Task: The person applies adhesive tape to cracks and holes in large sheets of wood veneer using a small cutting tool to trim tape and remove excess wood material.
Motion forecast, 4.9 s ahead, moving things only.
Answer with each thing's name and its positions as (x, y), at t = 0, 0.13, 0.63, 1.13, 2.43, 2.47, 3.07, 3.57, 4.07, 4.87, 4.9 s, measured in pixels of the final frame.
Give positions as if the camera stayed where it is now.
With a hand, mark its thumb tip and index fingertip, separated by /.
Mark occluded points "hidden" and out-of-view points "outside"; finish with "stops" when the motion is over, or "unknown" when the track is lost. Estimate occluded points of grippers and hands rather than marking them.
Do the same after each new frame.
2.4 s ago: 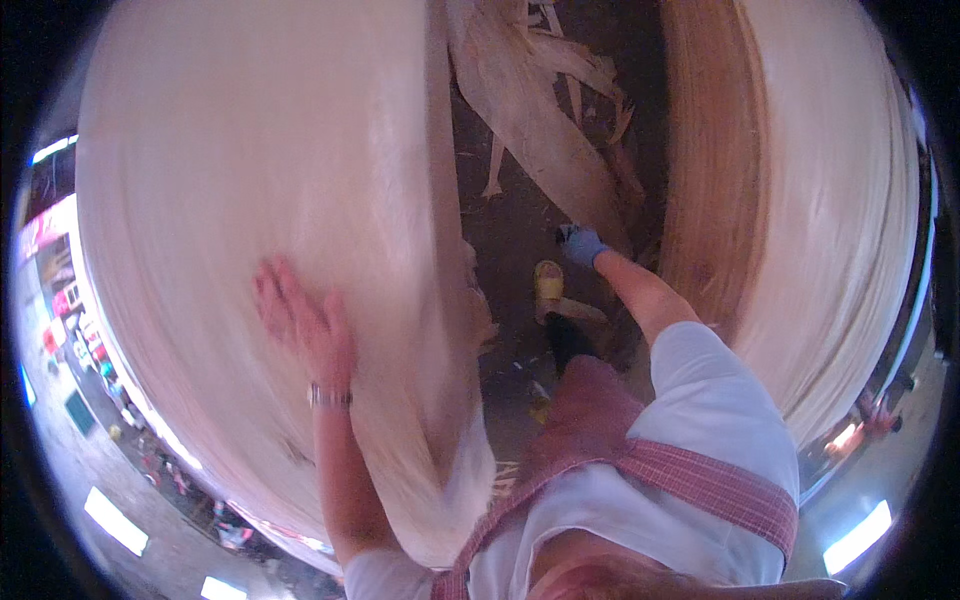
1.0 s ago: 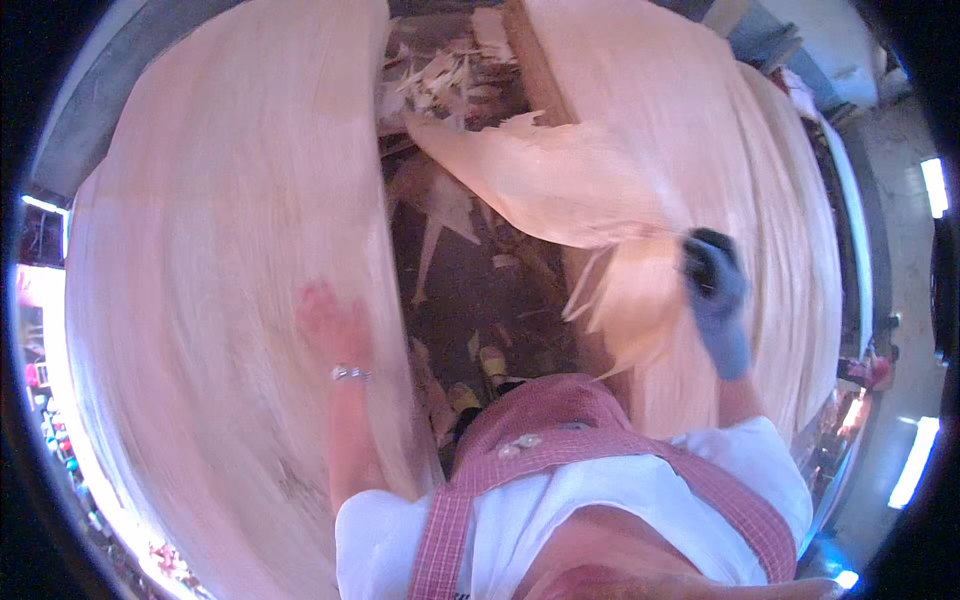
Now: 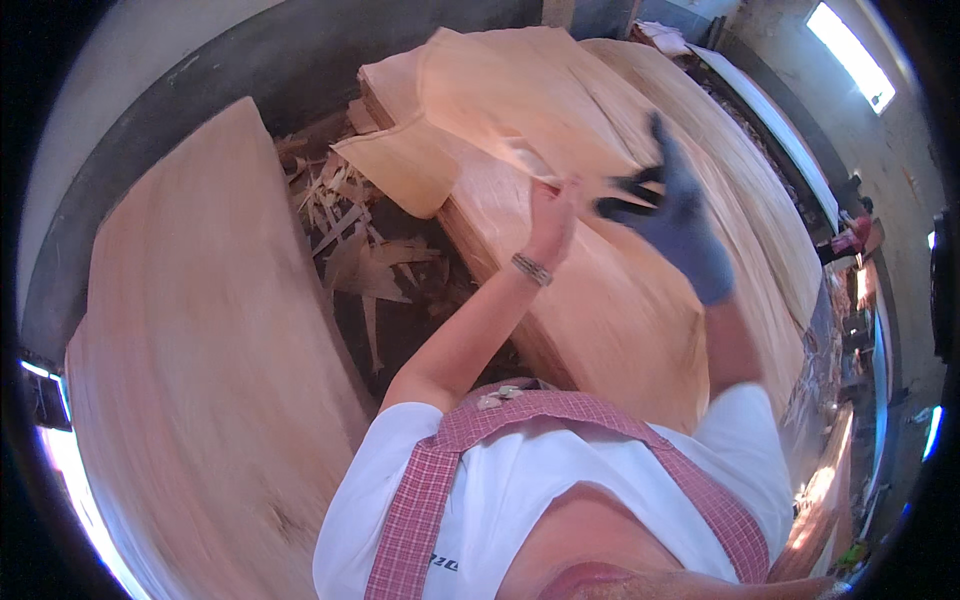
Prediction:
black utility knife: (636, 187) (590, 163) (655, 201) (492, 83) (218, 516) (224, 519) (290, 540) outside outside outside outside
long thin veneer sheet: (502, 120) (542, 148) (575, 178) (378, 304) (259, 589) (260, 595) outside outside stops
left hand: (578, 178)/(568, 160) (632, 222)/(624, 189) (474, 176)/(473, 173) (299, 270)/(299, 269) outside outside outside outside outside stops
right hand: (604, 207)/(652, 126) (587, 180)/(618, 110) (655, 203)/(661, 185) (502, 88)/(503, 80) (220, 521)/(210, 524) (226, 523)/(217, 528) (298, 558)/(296, 567) outside outside outside outside

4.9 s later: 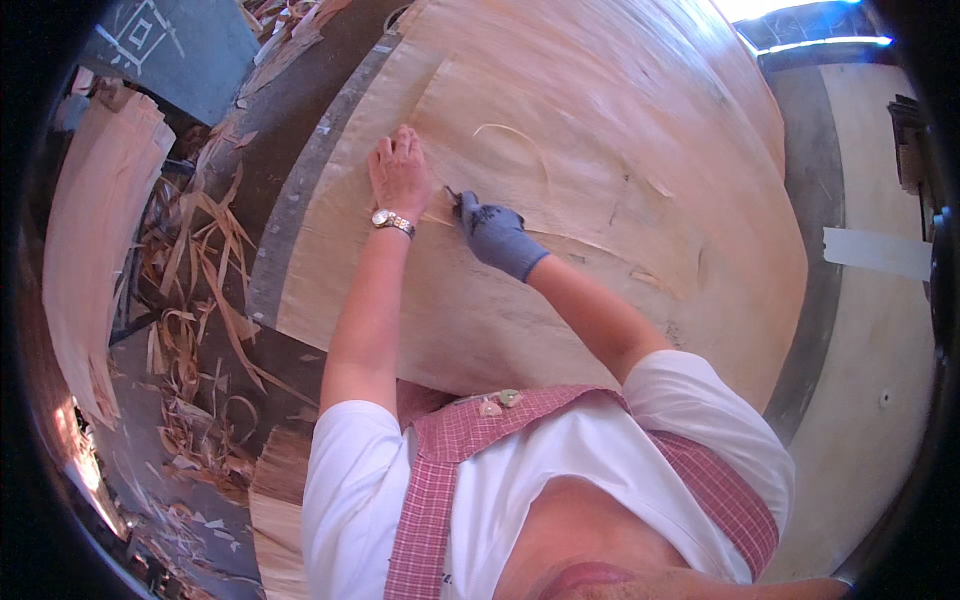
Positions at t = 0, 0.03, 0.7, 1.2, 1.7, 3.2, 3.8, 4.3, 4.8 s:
black utility knife: (458, 204) (465, 207) (601, 200) (437, 131) (566, 223) (551, 170) (564, 184) stops
long thin veneer sheet: (540, 172) (540, 172) (527, 167) (539, 182) (539, 182) (496, 222) (460, 354) stops
long white tape strip: hidden hidden hidden hidden hidden hidden (820, 48) (816, 416) (532, 531)
left hand: (414, 152)/(412, 129) (414, 151)/(413, 129) (462, 174)/(457, 148) (466, 180)/(470, 151) (461, 176)/(468, 149) (450, 210)/(442, 178) (806, 118)/(770, 33) (515, 345)/(515, 341) unknown
right hand: (461, 214)/(470, 202) (468, 218)/(478, 208) (598, 202)/(592, 191) (448, 131)/(440, 122) (569, 228)/(575, 214) (558, 189)/(557, 167) (605, 163)/(610, 139) unknown

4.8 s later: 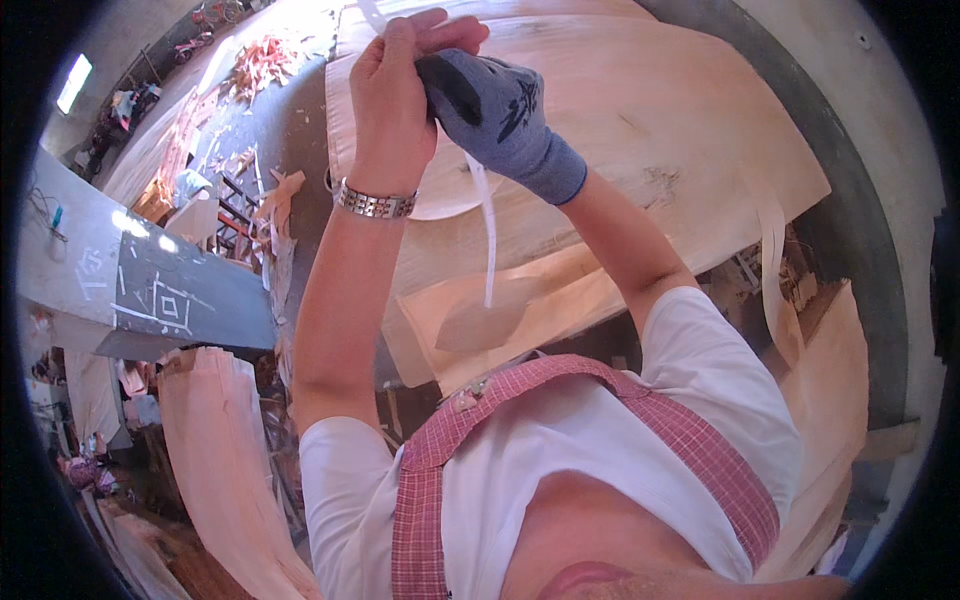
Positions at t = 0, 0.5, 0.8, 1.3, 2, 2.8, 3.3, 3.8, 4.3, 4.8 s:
long white tape strip: (486, 217) (410, 259) (332, 203) (339, 141) (334, 163) (268, 250) (428, 255) (431, 274) (497, 261) (515, 232)
left hand: (409, 22)/(446, 17) (365, 230)/(365, 235) (299, 229)/(301, 235) (346, 180)/(345, 184) (331, 188)/(329, 192) (277, 254)/(268, 255) (397, 208)/(390, 200) (411, 244)/(411, 224) (467, 220)/(475, 198) (495, 196)/(500, 180)
right hand: (428, 84)/(425, 72) (376, 235)/(374, 225) (374, 182)/(383, 187) (334, 172)/(331, 162) (370, 191)/(367, 180) (288, 262)/(283, 257) (432, 254)/(432, 263) (440, 253)/(445, 254) (510, 219)/(507, 227) (508, 189)/(507, 197)

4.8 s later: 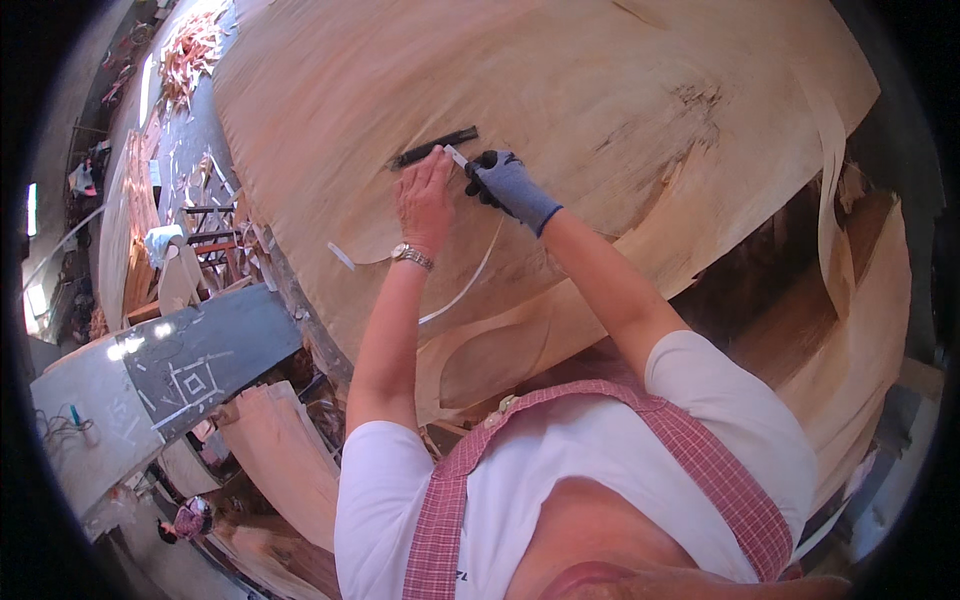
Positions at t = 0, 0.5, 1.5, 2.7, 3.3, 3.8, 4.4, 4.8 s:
long white tape strip: (487, 255) (491, 243) hidden (638, 349) stops
small veneer scrap: hidden hidden hidden (649, 33) (592, 127) (579, 156) (525, 161) (523, 169)
torn veneer offcut: hidden hidden hidden hidden hidden (527, 181) (468, 264) (468, 264)
left hand: (453, 186)/(452, 160) (377, 200)/(363, 177) (425, 258)/(427, 236) (616, 176)/(618, 169) (583, 120)/(584, 126) (536, 177)/(550, 194) (536, 220)/(503, 210) (535, 189)/(513, 170)
right hand: (469, 164)/(472, 173) (402, 170)/(411, 171) (448, 227)/(454, 212) (639, 30)/(644, 28) (603, 110)/(595, 120) (570, 148)/(572, 158) (530, 161)/(540, 159) (526, 148)/(530, 140)

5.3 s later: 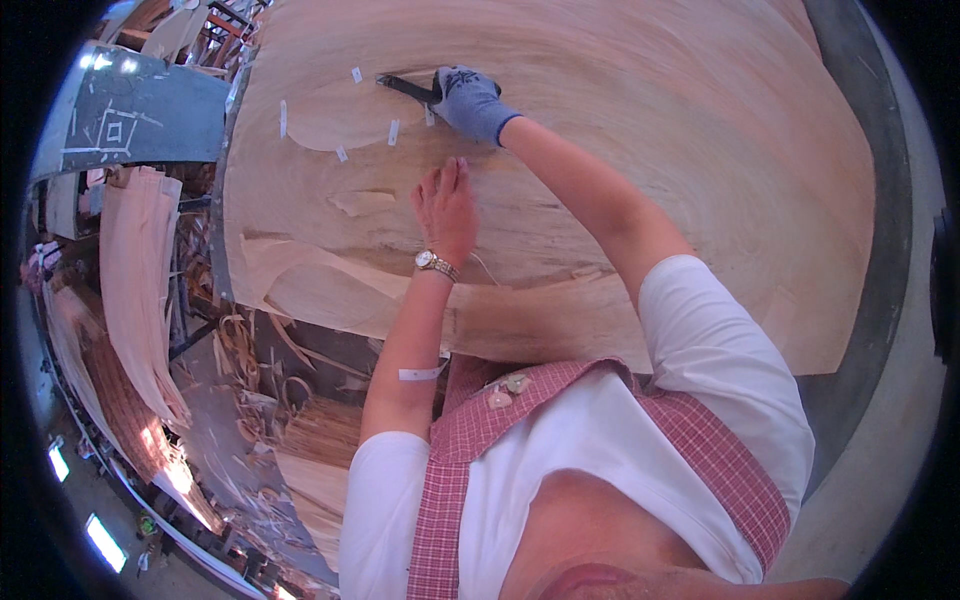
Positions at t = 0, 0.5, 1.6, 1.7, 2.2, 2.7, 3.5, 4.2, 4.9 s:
black utility knife: (415, 90) (511, 167) (525, 195) (537, 186) (540, 187) (436, 302) (510, 165) (508, 168) (418, 339)
long white tape strip: (420, 374) (420, 374) (420, 374) (420, 374) (420, 374) (418, 368) (505, 267) (510, 276) (485, 470)
left hand: (465, 188)/(463, 160) (469, 186)/(467, 160) (462, 187)/(463, 159) (463, 186)/(463, 158) (450, 194)/(463, 167) (452, 181)/(460, 162) (463, 194)/(465, 157) (460, 195)/(477, 163) (343, 178)/(330, 155)
right hand: (431, 101)/(443, 89) (522, 186)/(524, 168) (540, 215)/(548, 207) (549, 202)/(553, 193) (518, 197)/(522, 213) (430, 353)/(416, 340) (488, 177)/(484, 183) (489, 180)/(494, 188) (441, 340)/(440, 309)

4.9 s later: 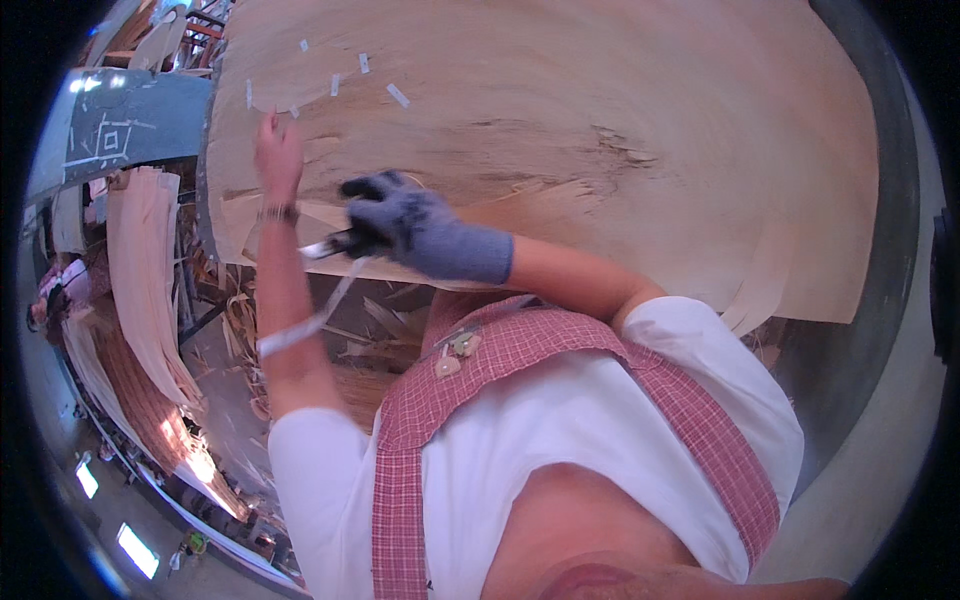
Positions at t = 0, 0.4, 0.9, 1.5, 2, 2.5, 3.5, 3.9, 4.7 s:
black utility knife: (336, 244) (493, 237) (669, 123) (684, 113) (677, 95) (685, 83) (591, 179) (633, 189) (587, 103)
long thin veneer sheet: (458, 232) (439, 254) (541, 156) (560, 151) (538, 136) (506, 122) (544, 134) stops
long white tape strip: (319, 316) (588, 305) stops
left hand: (292, 131)/(281, 114) (364, 237)/(363, 212) (521, 102)/(516, 90) (578, 160)/(552, 115) (592, 158)/(568, 116) (595, 146)/(571, 107) (500, 147)/(486, 119) (584, 148)/(568, 120) (588, 150)/(573, 125)
right hand: (362, 248)/(357, 217) (517, 241)/(514, 228) (671, 140)/(679, 129) (683, 129)/(687, 121) (680, 110)/(682, 99) (688, 99)/(680, 82) (602, 190)/(595, 175) (650, 197)/(645, 187) (605, 113)/(594, 104)

